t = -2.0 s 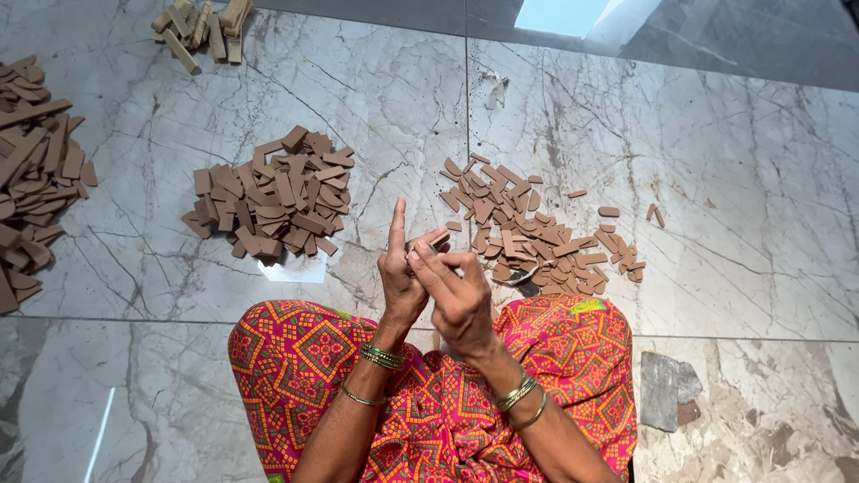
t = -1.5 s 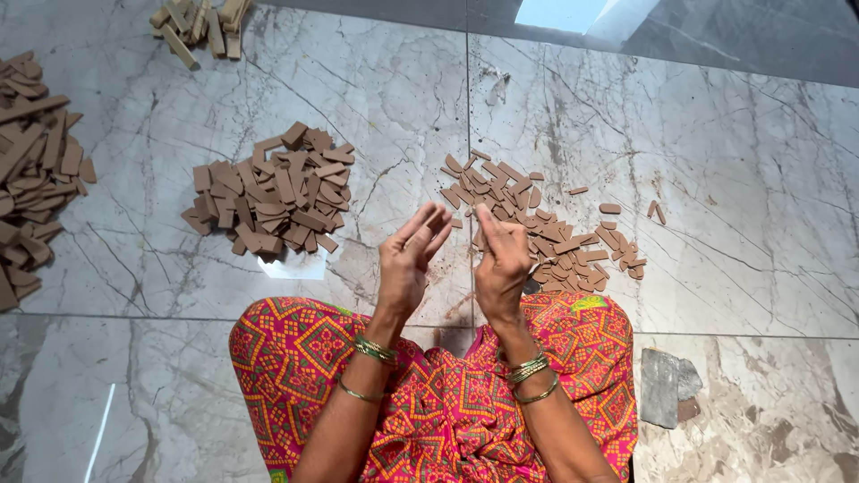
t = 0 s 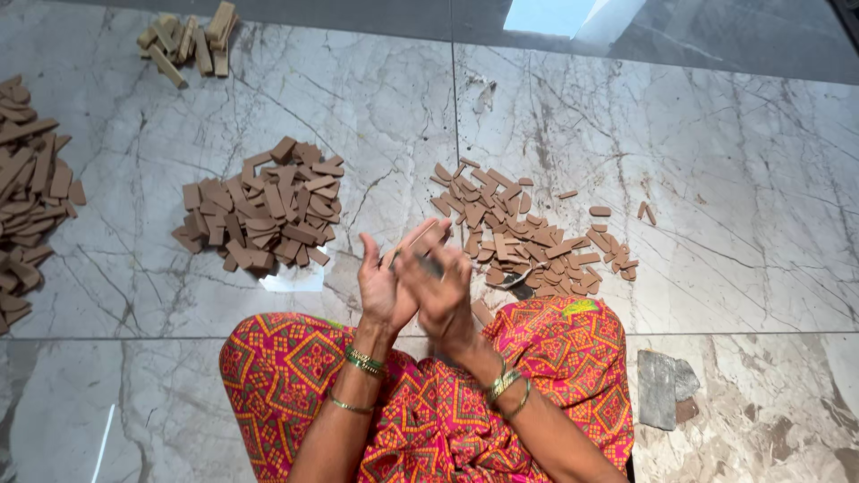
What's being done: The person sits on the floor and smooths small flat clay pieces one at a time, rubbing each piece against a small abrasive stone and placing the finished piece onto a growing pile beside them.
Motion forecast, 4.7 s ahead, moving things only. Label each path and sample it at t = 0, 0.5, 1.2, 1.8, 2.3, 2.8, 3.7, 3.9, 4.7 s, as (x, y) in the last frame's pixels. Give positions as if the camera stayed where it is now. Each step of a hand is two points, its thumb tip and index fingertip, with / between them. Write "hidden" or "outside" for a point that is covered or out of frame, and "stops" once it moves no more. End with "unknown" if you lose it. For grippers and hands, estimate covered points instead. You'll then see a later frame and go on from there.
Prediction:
small dark abrasive stone: (429, 266) (440, 264) (453, 263) (444, 262) (435, 261) (435, 330) (480, 287) hidden hidden
flat brown clay piece: (407, 246) (413, 238) (426, 257) (413, 265) (410, 268) hidden hidden hidden hidden
flat brown clay piece: hidden hidden (409, 300) (409, 300) (409, 300) (409, 300) (436, 255) (442, 246) (447, 239)
left hand: (360, 231)/(436, 220) (383, 231)/(422, 221) (410, 242)/(418, 222) (418, 257)/(424, 242) (423, 259)/(423, 259) (291, 184)/(292, 178) (438, 247)/(447, 234) (411, 217)/(457, 219) (401, 212)/(471, 208)
right hand: (429, 268)/(412, 245) (428, 285)/(413, 260) (445, 265)/(443, 251) (453, 273)/(430, 241) (450, 272)/(422, 245) (452, 342)/(433, 322) (490, 294)/(485, 274) (482, 272)/(473, 246) (460, 252)/(447, 223)

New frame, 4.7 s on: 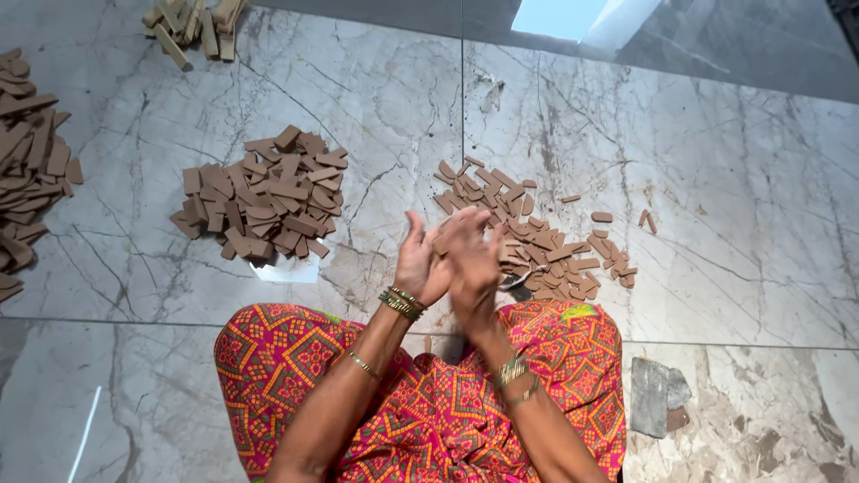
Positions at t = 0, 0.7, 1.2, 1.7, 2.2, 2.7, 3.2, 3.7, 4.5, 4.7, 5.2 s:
small dark abrasive stone: hidden hidden (485, 225) hidden hidden hidden (450, 237) (447, 236) (452, 229) (471, 221) (458, 238)
left hand: (404, 209)/(475, 208) (405, 209)/(473, 207) (461, 241)/(468, 213) (446, 244)/(451, 236) (447, 247)/(457, 228) (446, 246)/(458, 230) (449, 245)/(458, 226) (448, 247)/(456, 235) (441, 249)/(452, 232) (442, 242)/(453, 234) (456, 250)/(461, 243)
right hand: (461, 252)/(449, 222) (464, 254)/(449, 226) (499, 238)/(489, 213) (474, 253)/(454, 225) (475, 253)/(456, 227) (472, 256)/(453, 234) (478, 260)/(464, 231) (473, 256)/(463, 225) (471, 258)/(458, 223) (488, 248)/(479, 217) (479, 247)/(473, 226)

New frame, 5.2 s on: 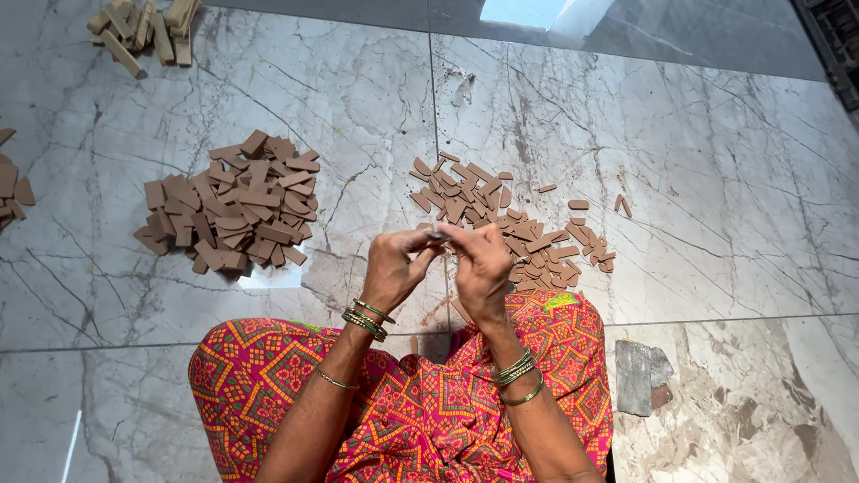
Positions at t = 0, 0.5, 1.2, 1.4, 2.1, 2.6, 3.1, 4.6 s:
small dark abrasive stone: (436, 233) (444, 233) (423, 244) (450, 231) (474, 228) (415, 234) hidden (441, 258)
left hand: (435, 246)/(440, 239) (436, 245)/(437, 239) (424, 247)/(430, 237) (433, 244)/(436, 237) (433, 237)/(440, 221) (420, 238)/(425, 226) stops
right hand: (458, 241)/(450, 221) (471, 251)/(452, 219) (455, 267)/(434, 238) (475, 246)/(456, 217) (483, 245)/(484, 218) (447, 262)/(426, 228) (461, 249)/(456, 213) (448, 260)/(431, 227)

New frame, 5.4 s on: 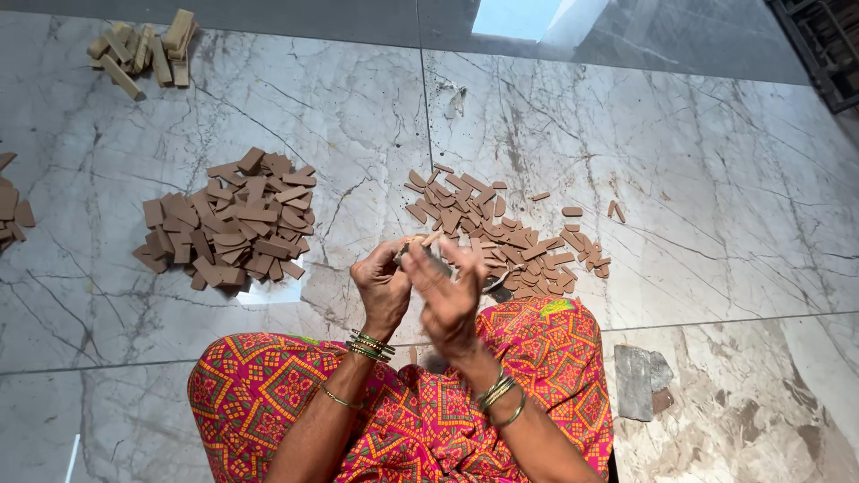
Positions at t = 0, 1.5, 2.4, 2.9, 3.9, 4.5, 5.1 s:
small dark abrasive stone: (436, 263) hidden (414, 259) (416, 256) hidden (435, 255) hidden
flat brown clay piece: (421, 243) (404, 236) (408, 238) (408, 238) (406, 246) stops
left hand: (414, 250)/(417, 238) (399, 237)/(400, 236) (352, 221)/(426, 207) (354, 225)/(430, 209) (351, 223)/(429, 211) (354, 222)/(432, 208) (360, 225)/(431, 210)
right hand: (440, 269)/(415, 244) (465, 252)/(454, 228) (411, 263)/(400, 236) (411, 259)/(400, 235) (410, 265)/(400, 244) (423, 263)/(412, 236) (418, 267)/(406, 242)

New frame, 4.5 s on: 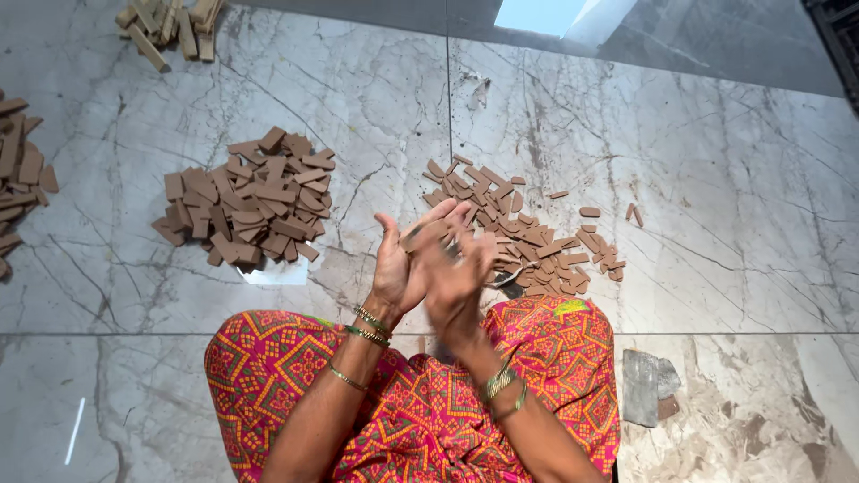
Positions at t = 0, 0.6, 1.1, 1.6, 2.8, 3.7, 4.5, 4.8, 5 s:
flat brown clay piece: (424, 236) (423, 237) (424, 232) (416, 245) (423, 246) (419, 248) (440, 244) (432, 262) (440, 264)
left hand: (372, 210)/(451, 200) (378, 213)/(449, 203) (392, 208)/(444, 197) (376, 214)/(440, 206) (367, 217)/(450, 209) (362, 214)/(449, 208) (387, 220)/(428, 194) (406, 218)/(434, 202) (384, 212)/(422, 203)
right hand: (438, 256)/(429, 227) (433, 259)/(423, 233) (494, 238)/(489, 210) (444, 252)/(430, 228) (436, 265)/(426, 235) (443, 265)/(421, 242) (447, 254)/(448, 238) (431, 265)/(432, 257) (439, 263)/(438, 253)

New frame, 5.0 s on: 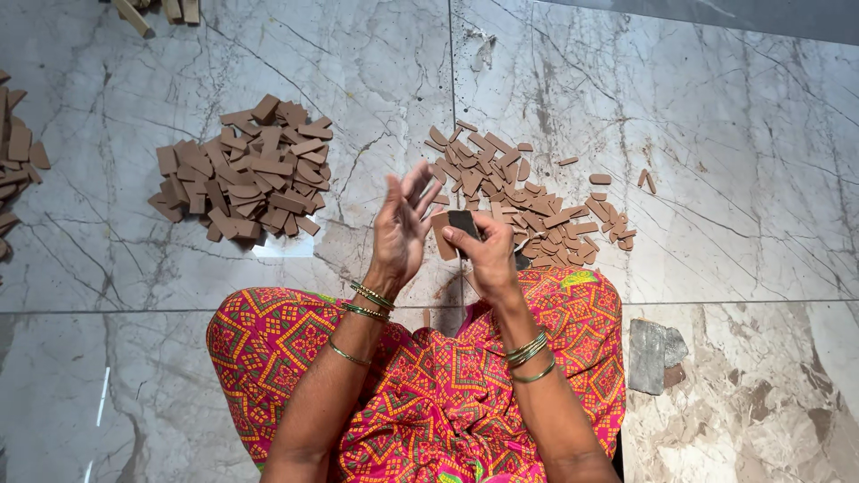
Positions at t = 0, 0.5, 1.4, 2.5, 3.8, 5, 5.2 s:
small dark abrasive stone: (463, 225) (486, 200) (445, 202) (475, 202) hidden (420, 209) (415, 224)
flat brown clay piece: (444, 236) (435, 217) (424, 213) (267, 141) stops
left hand: (386, 183)/(426, 172) (387, 182)/(459, 189) (380, 174)/(441, 177) (372, 220)/(381, 216) (381, 183)/(448, 186) (358, 190)/(451, 190) (351, 193)/(449, 189)
right hand: (444, 234)/(442, 224) (493, 207)/(489, 176) (462, 227)/(447, 202) (458, 204)/(469, 180) (462, 223)/(449, 201) (445, 235)/(424, 209) (447, 233)/(423, 212)

